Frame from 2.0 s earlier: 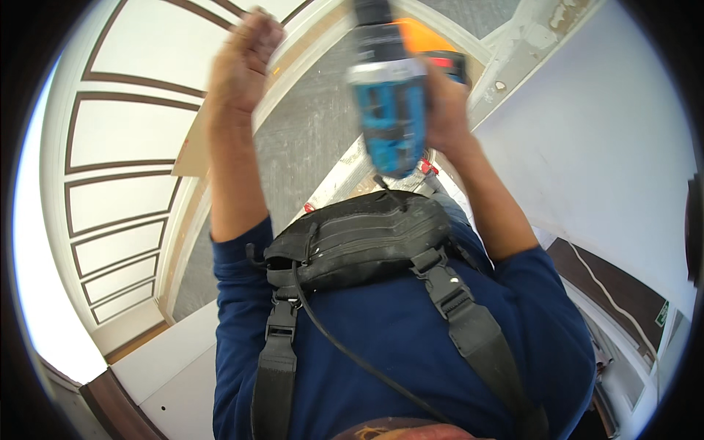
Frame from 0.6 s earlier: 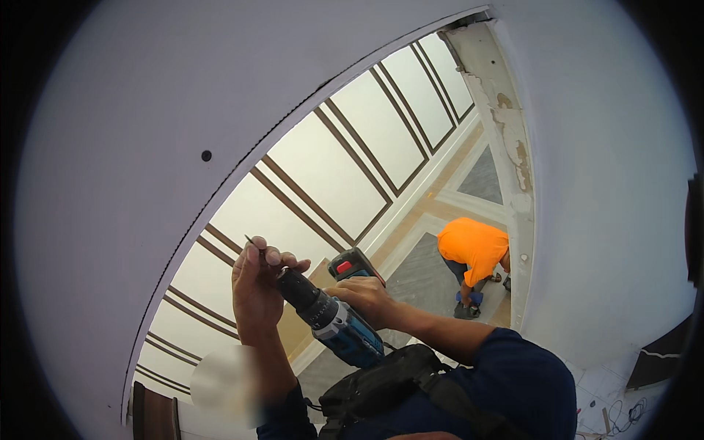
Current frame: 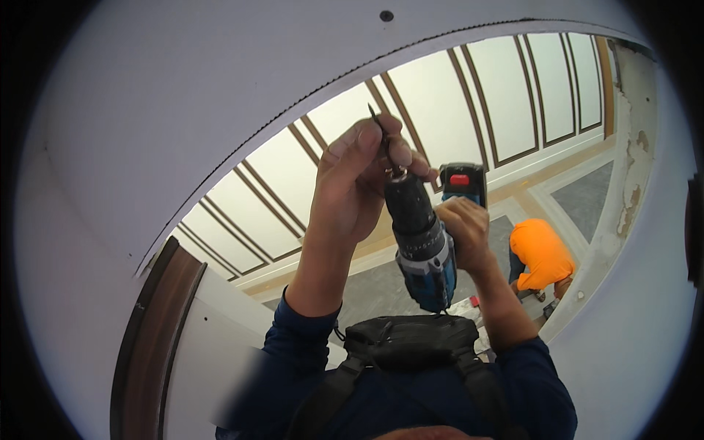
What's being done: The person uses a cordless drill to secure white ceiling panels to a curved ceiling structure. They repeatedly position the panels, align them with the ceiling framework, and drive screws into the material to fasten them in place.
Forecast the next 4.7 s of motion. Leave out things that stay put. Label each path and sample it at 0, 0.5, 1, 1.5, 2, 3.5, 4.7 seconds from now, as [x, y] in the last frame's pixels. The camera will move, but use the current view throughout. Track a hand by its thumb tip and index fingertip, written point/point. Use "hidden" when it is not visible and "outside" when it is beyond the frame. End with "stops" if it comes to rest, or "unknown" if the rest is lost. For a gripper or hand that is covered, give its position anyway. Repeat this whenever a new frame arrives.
blue and black cordless drill: [424, 247] [431, 240] [434, 232] [433, 229] [431, 230] [440, 220] [437, 212]
small black screw: [373, 113] [377, 92] [385, 82] stops
left hand: [352, 129]/[391, 125] [358, 113]/[400, 109] [367, 99]/[407, 96] [367, 115]/[407, 96] [473, 254]/[415, 180] [477, 238]/[435, 171] [475, 234]/[430, 161]
right hand: [422, 233]/[424, 209] [426, 225]/[430, 199] [433, 213]/[437, 187] [433, 212]/[441, 188] [435, 211]/[441, 185] [455, 201]/[459, 180] [453, 192]/[459, 173]

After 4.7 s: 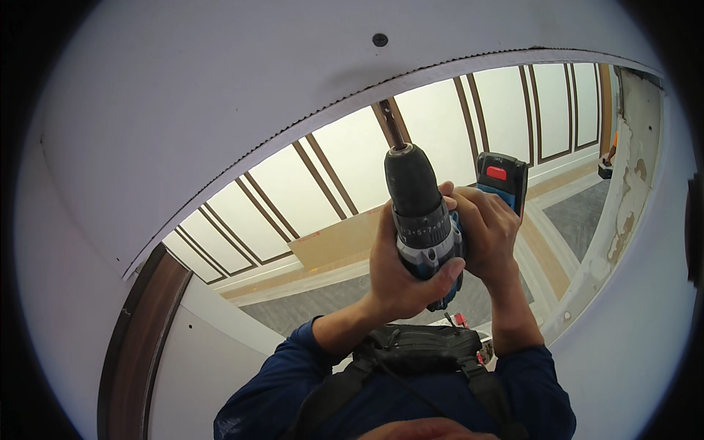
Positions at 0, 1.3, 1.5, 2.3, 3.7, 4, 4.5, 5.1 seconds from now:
blue and black cordless drill: [427, 239] [431, 231] [426, 238] [427, 231] [485, 255] [545, 242] [533, 224] [517, 246]
left hand: [463, 266]/[423, 188] [386, 200]/[380, 142] [440, 217]/[423, 158] [427, 206]/[420, 146] [249, 167]/[229, 168] [191, 248]/[177, 251] [132, 225]/[152, 180] [117, 235]/[145, 205]
right hand: [444, 218]/[452, 200] [443, 220]/[452, 199] [433, 227]/[444, 204] [450, 218]/[457, 202] [484, 239]/[490, 227] [533, 254]/[524, 237] [527, 239]/[515, 231] [498, 258]/[507, 242]

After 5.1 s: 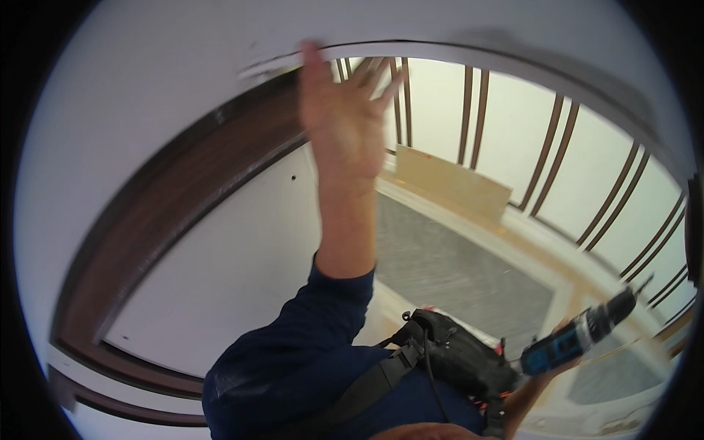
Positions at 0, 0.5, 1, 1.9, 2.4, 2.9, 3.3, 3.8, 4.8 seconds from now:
blue and black cordless drill: [577, 333] [533, 303] [525, 321] [483, 300] [491, 300] [533, 294] [535, 328] [522, 361] [522, 357]
left hand: [305, 60]/[338, 48] [386, 65]/[301, 18] [287, 13]/[393, 21] [305, 15]/[343, 33] [318, 12]/[350, 28] [302, 76]/[406, 76] [463, 318]/[459, 308] [464, 326]/[455, 321] [479, 326]/[466, 327]
right hand: [561, 328]/[576, 323] [529, 311]/[547, 300] [531, 324]/[534, 315] [485, 304]/[497, 290] [489, 305]/[502, 292] [533, 299]/[546, 285] [531, 338]/[546, 327] [508, 363]/[526, 363] [508, 361]/[528, 364]

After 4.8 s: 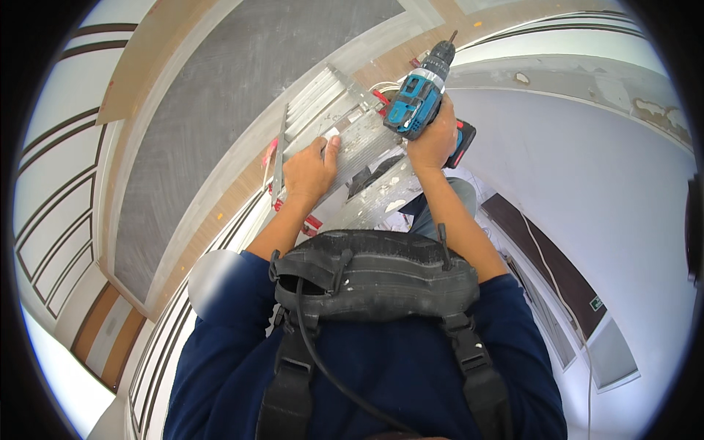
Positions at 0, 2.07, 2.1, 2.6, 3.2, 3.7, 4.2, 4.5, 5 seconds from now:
blue and black cordless drill: [421, 93] [456, 150] [457, 148] [456, 205] [437, 225] [434, 226] [432, 221] [428, 223] [435, 227]
left hand: [334, 139]/[325, 147] [356, 140]/[335, 141] [356, 139]/[337, 140] [349, 137]/[332, 145] [398, 166]/[410, 136] [400, 171]/[387, 145] [399, 168]/[388, 144] [399, 168]/[386, 144] [402, 172]/[388, 150]
right hand: [414, 114]/[441, 94] [434, 156]/[460, 151] [435, 156]/[460, 152] [436, 197]/[448, 201] [423, 204]/[422, 211] [420, 203]/[416, 212] [422, 200]/[416, 208] [418, 199]/[415, 209] [419, 207]/[421, 211]

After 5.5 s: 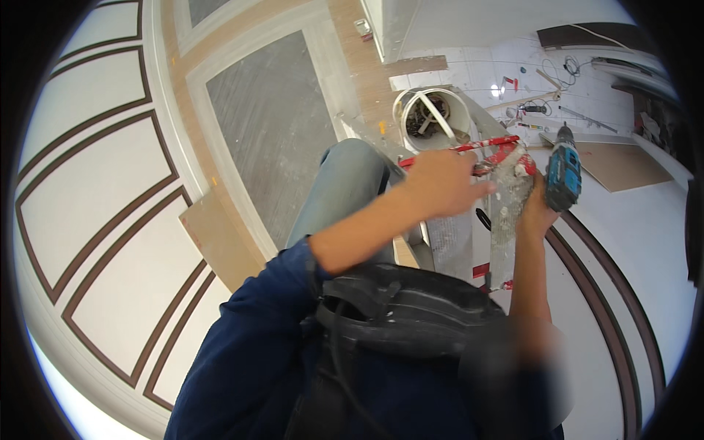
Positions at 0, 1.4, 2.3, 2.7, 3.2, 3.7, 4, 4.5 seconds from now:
blue and black cordless drill: [563, 170] [561, 186] [563, 186] [563, 186] [567, 185] stops
left hand: [490, 180]/[463, 169] [418, 127]/[416, 127] [432, 135]/[439, 132] [420, 137]/[426, 131] [420, 130]/[415, 127] [414, 144]/[406, 142] [412, 118]/[405, 116] [421, 121]/[417, 114]
right hand: [534, 170]/[543, 171] [535, 182]/[535, 189] [537, 182]/[540, 188] [537, 183]/[538, 187] [539, 182]/[547, 178] stops

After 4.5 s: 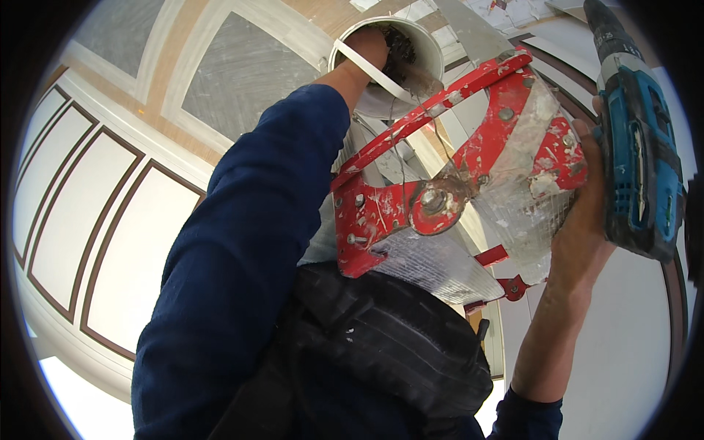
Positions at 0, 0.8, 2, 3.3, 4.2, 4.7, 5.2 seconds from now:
blue and black cordless drill: [638, 137] [630, 134] [625, 123] hidden hidden hidden outside
left hand: [381, 48]/[373, 42] [363, 38]/[361, 38] [422, 59]/[422, 52] unknown
right hand: [579, 128]/[587, 132] [575, 132]/[591, 111] [584, 132]/[586, 130] unknown

